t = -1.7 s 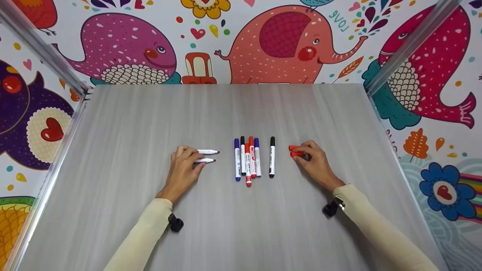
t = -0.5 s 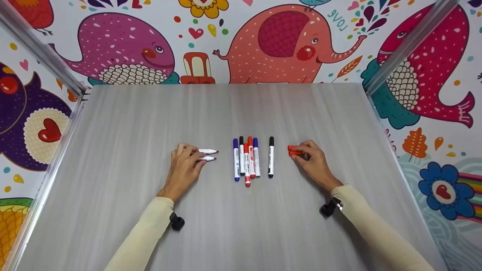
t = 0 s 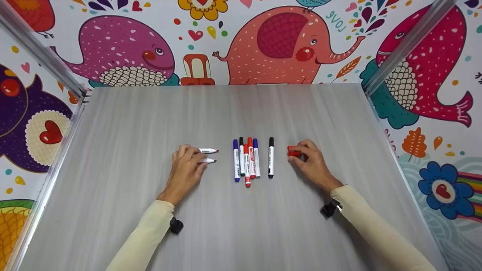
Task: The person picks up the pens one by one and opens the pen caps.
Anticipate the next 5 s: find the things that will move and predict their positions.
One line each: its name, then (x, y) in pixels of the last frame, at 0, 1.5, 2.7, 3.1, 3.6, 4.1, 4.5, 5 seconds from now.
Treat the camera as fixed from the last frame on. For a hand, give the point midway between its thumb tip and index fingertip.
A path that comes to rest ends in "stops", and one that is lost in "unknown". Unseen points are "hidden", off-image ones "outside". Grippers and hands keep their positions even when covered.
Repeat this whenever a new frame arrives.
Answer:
left hand: (207, 163) (225, 182) (231, 182) (234, 180) (237, 178) stops
right hand: (289, 158) (266, 156) (245, 153) (241, 152) (237, 151) stops

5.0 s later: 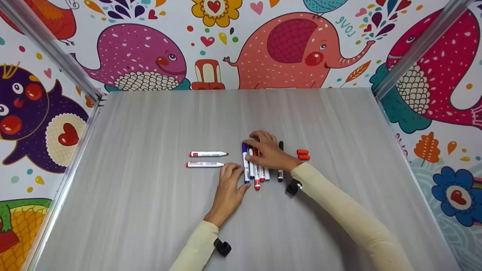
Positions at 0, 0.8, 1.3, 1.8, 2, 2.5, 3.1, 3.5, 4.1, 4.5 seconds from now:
white marker with blue end: (246, 165) (251, 166) (258, 175) (260, 182) (259, 182) (255, 182) (250, 175) stops
blue marker cap: (244, 148) (249, 145) (254, 151) (258, 156) (261, 156) (265, 160) (269, 166) (268, 171) stops
left hand: (247, 180) (250, 178) (259, 184) (263, 189) (263, 187) (261, 184) stops
right hand: (243, 153) (247, 150) (253, 154) (256, 161) (257, 162) (260, 164) (262, 171) (260, 176) (259, 180) (259, 180)

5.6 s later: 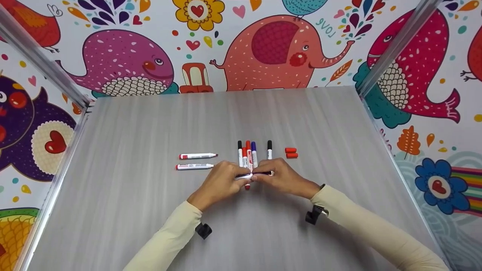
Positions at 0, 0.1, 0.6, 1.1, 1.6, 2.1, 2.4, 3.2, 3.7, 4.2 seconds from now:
white marker with blue end: (241, 177) (241, 177) (241, 177) (230, 171) (222, 174) (210, 177) (203, 180) (198, 180) (197, 177) (197, 175)
blue marker cap: (261, 174) (261, 174) (261, 175) (270, 163) (273, 165) (280, 165) (287, 164) (294, 163) stops
left hand: (252, 181) (252, 180) (252, 181) (241, 176) (230, 178) (217, 181) (209, 183) (204, 183) (203, 180) (204, 177)
right hand: (249, 181) (249, 181) (250, 182) (263, 170) (267, 171) (276, 171) (283, 170) (291, 168) stops

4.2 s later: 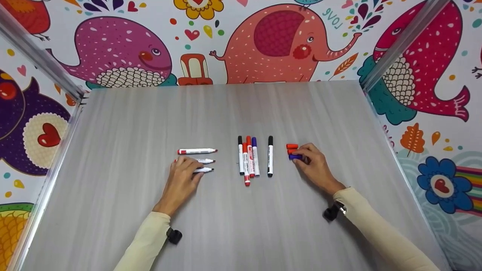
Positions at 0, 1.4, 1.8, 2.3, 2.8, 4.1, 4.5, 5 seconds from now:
left hand: (203, 173) (204, 172) (213, 173) (229, 176) (237, 174) (241, 172) stops
right hand: (293, 162) (295, 160) (289, 157) (272, 154) (259, 152) (243, 148) (240, 149) (238, 148)

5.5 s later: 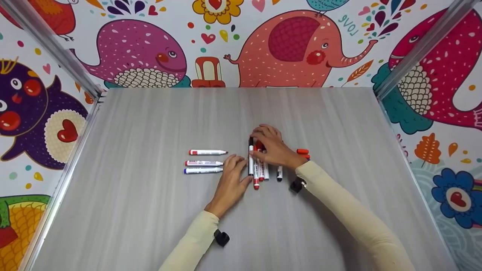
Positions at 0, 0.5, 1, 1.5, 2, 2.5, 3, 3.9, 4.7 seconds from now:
white marker with black end: (251, 159) (258, 165) (262, 175) (259, 179) (253, 175) (252, 177) stops
black marker cap: (251, 141) (256, 145) (261, 152) (266, 156) (269, 163) (271, 170) (272, 174) stops
left hand: (250, 172) (256, 175) (262, 183) (261, 183) (258, 182) (258, 184) (258, 184) (262, 184) (262, 183)
right hand: (249, 148) (253, 150) (258, 156) (262, 161) (261, 169) (263, 175) (264, 179) (263, 183) (262, 183)

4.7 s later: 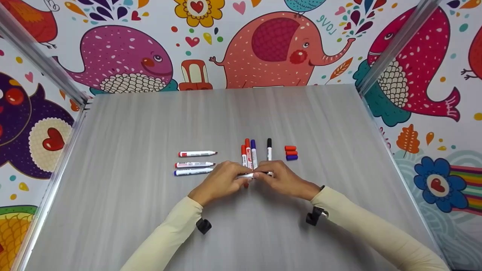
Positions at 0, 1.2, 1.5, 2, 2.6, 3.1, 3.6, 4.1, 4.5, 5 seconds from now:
white marker with black end: (244, 176) (245, 177) (245, 179) (222, 171) (213, 173) (200, 175) (198, 180) stops
black marker cap: (261, 173) hidden hidden (274, 165) (277, 164) (286, 163) (292, 165) stops
left hand: (252, 180) (253, 185) (255, 186) (231, 178) (218, 178) (205, 180) (202, 184) stops
right hand: (251, 180) (253, 182) (253, 184) (270, 174) (275, 169) (284, 169) (290, 170) stops

